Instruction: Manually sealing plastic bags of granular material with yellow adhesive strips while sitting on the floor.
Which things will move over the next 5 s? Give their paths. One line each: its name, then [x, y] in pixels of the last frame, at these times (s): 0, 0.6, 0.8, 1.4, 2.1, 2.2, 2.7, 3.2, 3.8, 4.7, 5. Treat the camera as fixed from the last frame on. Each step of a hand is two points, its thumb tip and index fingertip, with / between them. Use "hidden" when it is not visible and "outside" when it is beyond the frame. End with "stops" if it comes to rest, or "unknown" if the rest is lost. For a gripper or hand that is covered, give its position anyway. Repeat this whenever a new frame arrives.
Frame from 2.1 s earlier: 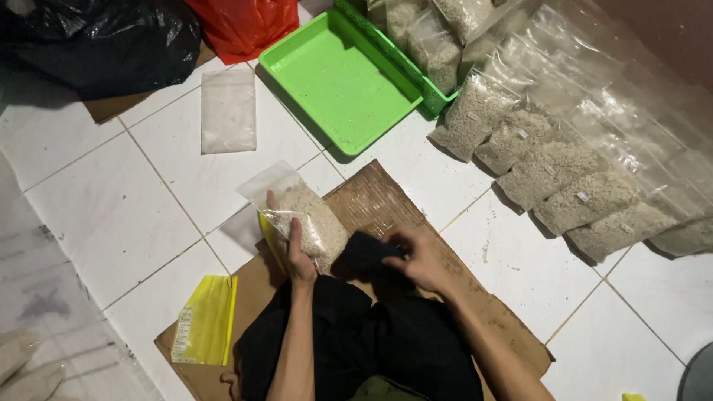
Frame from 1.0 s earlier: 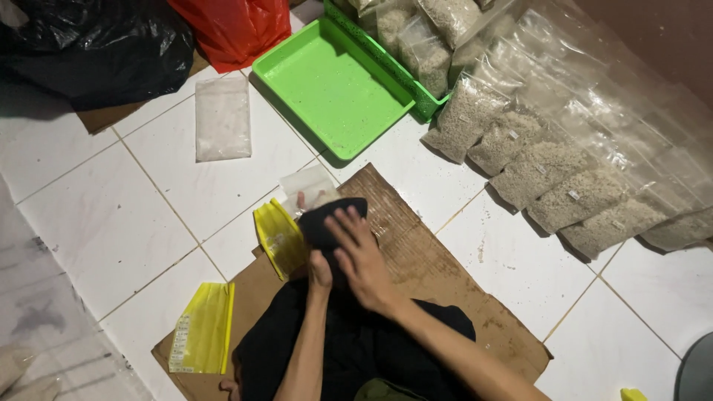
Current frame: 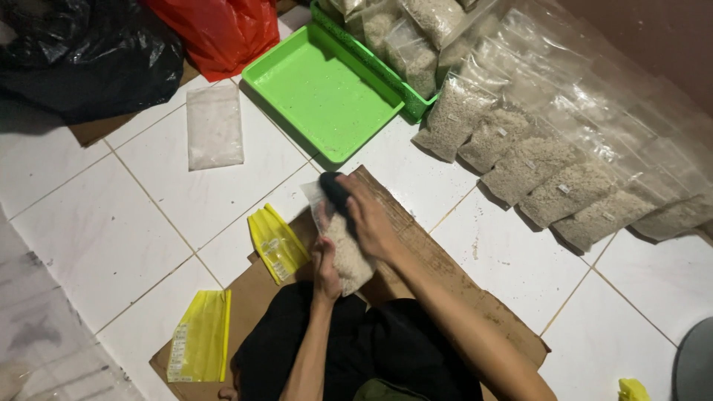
clear zip bag of beige granules: [340, 241] [324, 231] [333, 232] [321, 229] [328, 221] [323, 218] [321, 229] [339, 233] [337, 232] [336, 225] [366, 199]
black cloth: [339, 198] [412, 242] [385, 223] [339, 218] [380, 239] [374, 260] [405, 215] [331, 216] [350, 212] [338, 197] [366, 215]
left hand: [323, 240]/[335, 221] [298, 229]/[320, 206] [310, 236]/[311, 197] [309, 243]/[323, 227] [330, 229]/[326, 211] [344, 226]/[330, 224] [317, 242]/[316, 232] [351, 249]/[356, 229] [332, 216]/[290, 194] [369, 189]/[360, 163] [377, 234]/[382, 197]
right hand: [349, 200]/[336, 180] [421, 232]/[410, 234] [385, 234]/[385, 214] [347, 239]/[334, 210] [388, 230]/[386, 221] [372, 248]/[367, 241] [425, 209]/[434, 199] [355, 210]/[320, 202] [374, 221]/[353, 238] [348, 238]/[347, 230] [379, 227]/[382, 210]

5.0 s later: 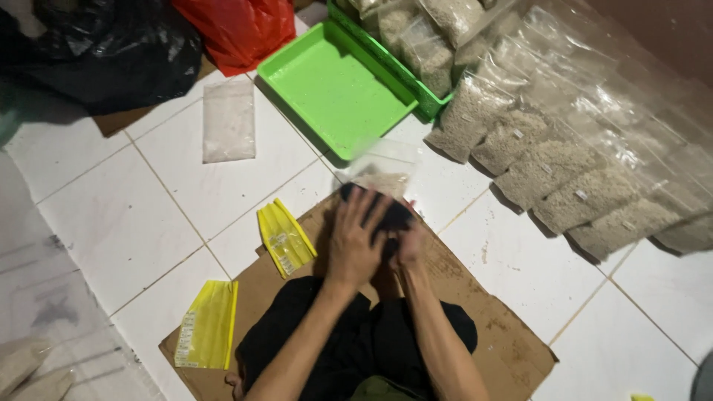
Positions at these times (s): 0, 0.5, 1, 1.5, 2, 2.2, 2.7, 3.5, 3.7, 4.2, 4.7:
clear zip bag of beige granules: [378, 197] [373, 197] [364, 201] [378, 216] [381, 199] [360, 230] [362, 200] [355, 240] [371, 220] [365, 208] [364, 211]
black cloth: [375, 213] [375, 217] [329, 232] [369, 199] [387, 212] [357, 176] [388, 211] [365, 162] [309, 151] [317, 185] [328, 193]
left hand: [386, 231]/[391, 195] [389, 237]/[399, 202] [329, 215]/[326, 209] [382, 192]/[385, 166] [408, 225]/[411, 193] [365, 157]/[361, 129] [413, 225]/[419, 189] [369, 151]/[370, 130] [302, 132]/[304, 112] [307, 173]/[306, 157] [352, 205]/[341, 165]
right hand: [390, 226]/[393, 209] [410, 199]/[385, 183] [385, 206]/[385, 183] [403, 207]/[373, 182] [395, 212]/[369, 196] [414, 227]/[389, 213] [410, 241]/[387, 231] [367, 229]/[347, 223] [380, 218]/[349, 204] [350, 225]/[387, 181] [364, 211]/[372, 195]

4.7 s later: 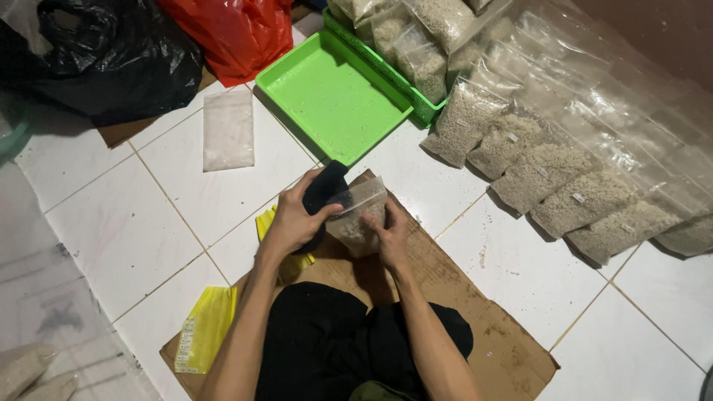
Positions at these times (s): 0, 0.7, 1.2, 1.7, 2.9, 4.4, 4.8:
clear zip bag of beige granules: [358, 217] [357, 219] [359, 231] [362, 230] [372, 206] [406, 195] [362, 211]
black cloth: [320, 200] [326, 191] [355, 199] [370, 206] [295, 218] [358, 232] [364, 265]
left hand: [344, 212]/[332, 172] [336, 187]/[330, 157] [373, 205]/[375, 176] [375, 214]/[372, 193] [306, 197]/[293, 180] [354, 220]/[351, 216] [376, 226]/[333, 204]
right hand: [358, 216]/[366, 201] [353, 206]/[365, 204] [367, 213]/[369, 213] [377, 220]/[372, 218] [365, 209]/[384, 184] [439, 193]/[431, 178] [385, 205]/[383, 193]

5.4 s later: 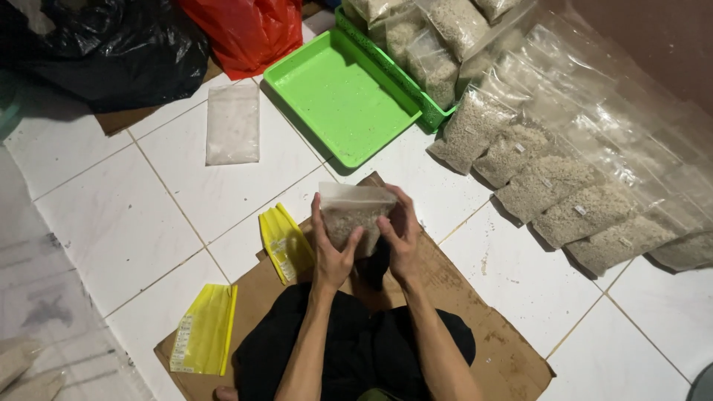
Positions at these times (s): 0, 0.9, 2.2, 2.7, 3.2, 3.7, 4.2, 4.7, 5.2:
clear zip bag of beige granules: [355, 219] [354, 231] [371, 239] [368, 235] [359, 244] [368, 242] [374, 240] [383, 236] [378, 233]
black cloth: [373, 264] [383, 259] [458, 241] [432, 199] [425, 214] [458, 220] [511, 222] [420, 268] [420, 274]
left hand: [363, 228]/[319, 196] [331, 225]/[313, 217] [342, 228]/[344, 223] [343, 227]/[345, 222] [346, 223]/[346, 222] [349, 227]/[352, 227] [346, 227]/[344, 223] [355, 225]/[345, 219] [350, 216]/[343, 212]
right hand: [378, 219]/[390, 188] [389, 258]/[387, 230] [486, 201]/[471, 196] [380, 216]/[372, 217] [380, 230]/[380, 238] [413, 243]/[417, 245] [457, 232]/[466, 238] [416, 244]/[440, 260] [396, 234]/[419, 231]

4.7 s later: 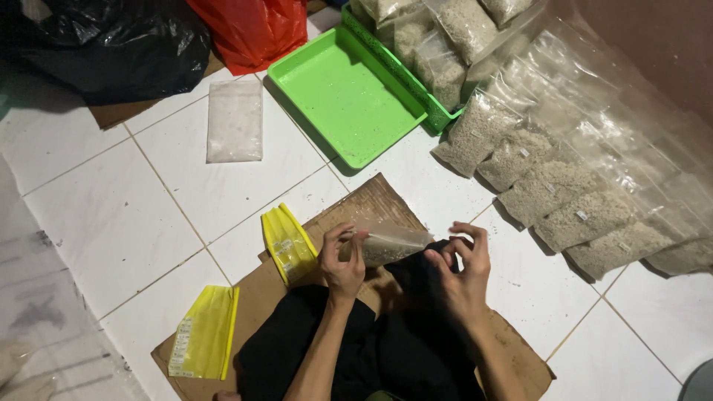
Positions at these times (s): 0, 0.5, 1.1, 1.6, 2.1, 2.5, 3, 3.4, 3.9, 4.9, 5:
clear zip bag of beige granules: [390, 242] [384, 238] [388, 239] [387, 240] [368, 245] [361, 241] stops
left hand: [361, 230]/[352, 224] [356, 221]/[350, 217] [358, 225]/[349, 220] [360, 226]/[351, 221] [348, 229]/[351, 220] [331, 227]/[330, 222] [342, 232]/[342, 228] [349, 234]/[338, 230] [345, 226]/[348, 221] [359, 215]/[358, 210] [360, 216]/[358, 210]
right hand: [423, 251]/[447, 266] [402, 240]/[425, 236] [424, 235]/[444, 252] [402, 238]/[453, 194] [397, 229]/[404, 224] [382, 219]/[388, 222] [374, 225]/[383, 223] [371, 225]/[378, 230] [366, 224]/[373, 228] [378, 217]/[383, 218] [378, 217]/[385, 219]

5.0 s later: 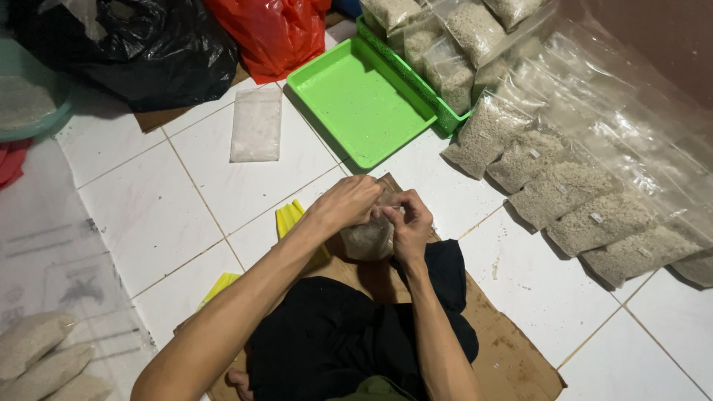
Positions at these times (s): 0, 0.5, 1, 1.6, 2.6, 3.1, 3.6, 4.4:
clear zip bag of beige granules: [368, 232] [368, 227] [368, 220] [372, 221] [383, 211] [362, 215] [373, 205] [366, 221]
black cloth: [437, 275] [437, 275] [437, 275] [437, 275] [437, 275] [430, 265] [378, 217] [380, 183]
left hand: [368, 208]/[366, 203] [369, 202]/[372, 195] [362, 203]/[360, 192] [348, 210]/[343, 197] [377, 235]/[354, 212] [380, 246]/[349, 223] [367, 246]/[354, 231] [353, 231]/[361, 222]
right hand: [380, 205]/[388, 208] [371, 215]/[378, 201] [362, 241]/[374, 207] [367, 240]/[378, 206] [375, 229]/[388, 204] [432, 302]/[429, 255] [362, 256]/[359, 227] [375, 204]/[367, 178]

